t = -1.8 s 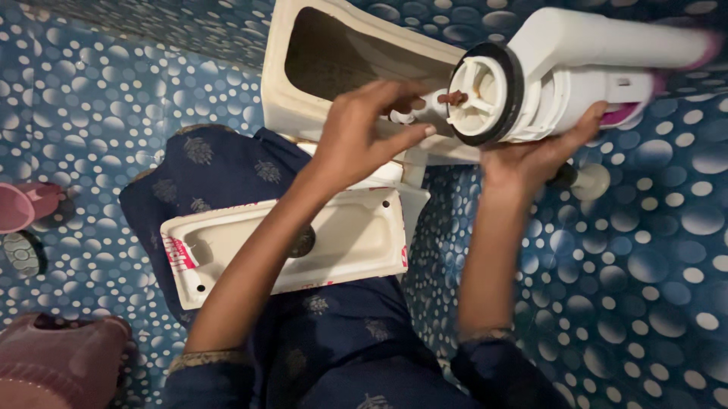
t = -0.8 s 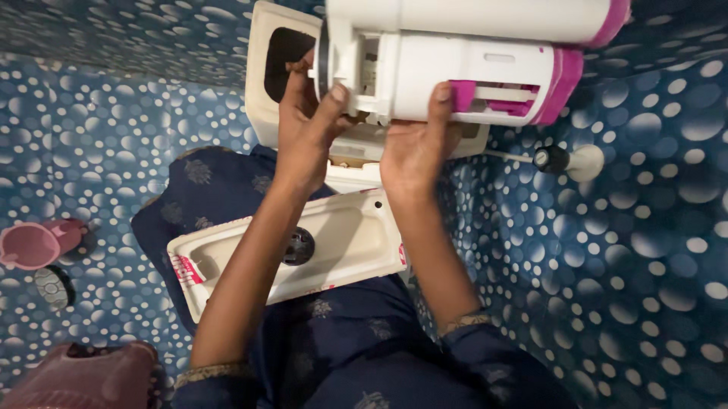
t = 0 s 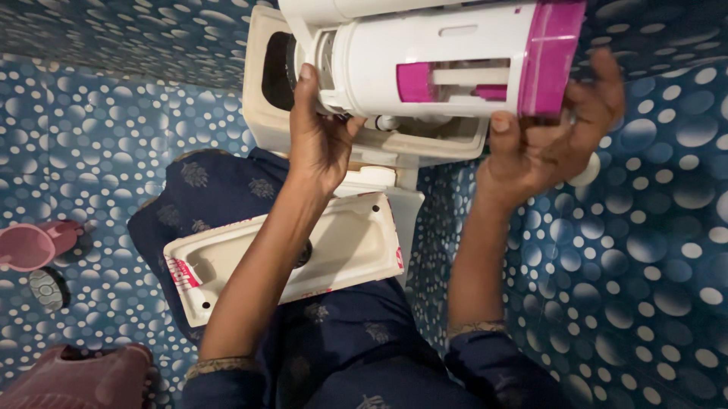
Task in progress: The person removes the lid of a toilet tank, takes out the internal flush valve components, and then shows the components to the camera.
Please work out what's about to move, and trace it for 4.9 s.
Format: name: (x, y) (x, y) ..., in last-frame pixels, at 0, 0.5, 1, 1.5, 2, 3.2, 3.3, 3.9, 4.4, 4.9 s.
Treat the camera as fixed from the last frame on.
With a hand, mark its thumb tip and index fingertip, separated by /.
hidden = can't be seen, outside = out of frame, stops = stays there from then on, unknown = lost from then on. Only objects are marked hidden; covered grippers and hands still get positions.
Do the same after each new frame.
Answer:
white and magenta flush valve: (438, 43) (439, 47) (447, 43) (441, 43) (442, 52) (443, 60) (440, 56) (445, 59) (452, 61) (454, 64)
left hand: (304, 69)/(332, 55) (300, 68)/(336, 56) (310, 68)/(346, 62) (314, 69)/(345, 65) (309, 74)/(338, 66) (313, 77)/(335, 69) (309, 77)/(339, 73) (311, 76)/(340, 71) (323, 80)/(338, 73) (325, 87)/(327, 73)
right hand: (506, 109)/(525, 136) (495, 118)/(508, 138) (521, 108)/(553, 84) (547, 85)/(580, 43) (672, 95)/(590, 69) (659, 94)/(575, 96) (675, 99)/(586, 95) (672, 105)/(584, 88) (652, 91)/(571, 90) (674, 115)/(597, 86)

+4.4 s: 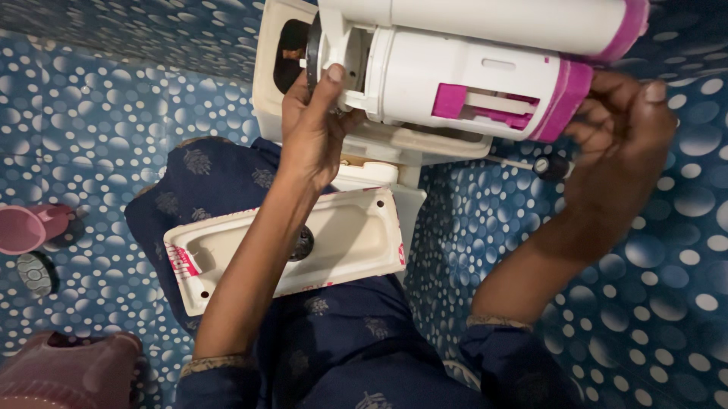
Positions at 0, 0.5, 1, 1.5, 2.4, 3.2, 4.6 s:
white and magenta flush valve: (466, 59) (469, 61) (469, 61) (453, 45) (441, 40) (486, 58) (301, 257)
left hand: (336, 70)/(348, 65) (337, 78)/(337, 64) (346, 77)/(341, 61) (318, 62)/(342, 63) (306, 61)/(341, 58) (374, 117)/(341, 48) (213, 313)/(215, 290)
right hand: (663, 100)/(581, 95) (685, 123)/(607, 92) (669, 120)/(579, 97) (683, 138)/(581, 80) (636, 124)/(677, 84) (587, 100)/(569, 63) (387, 260)/(375, 240)

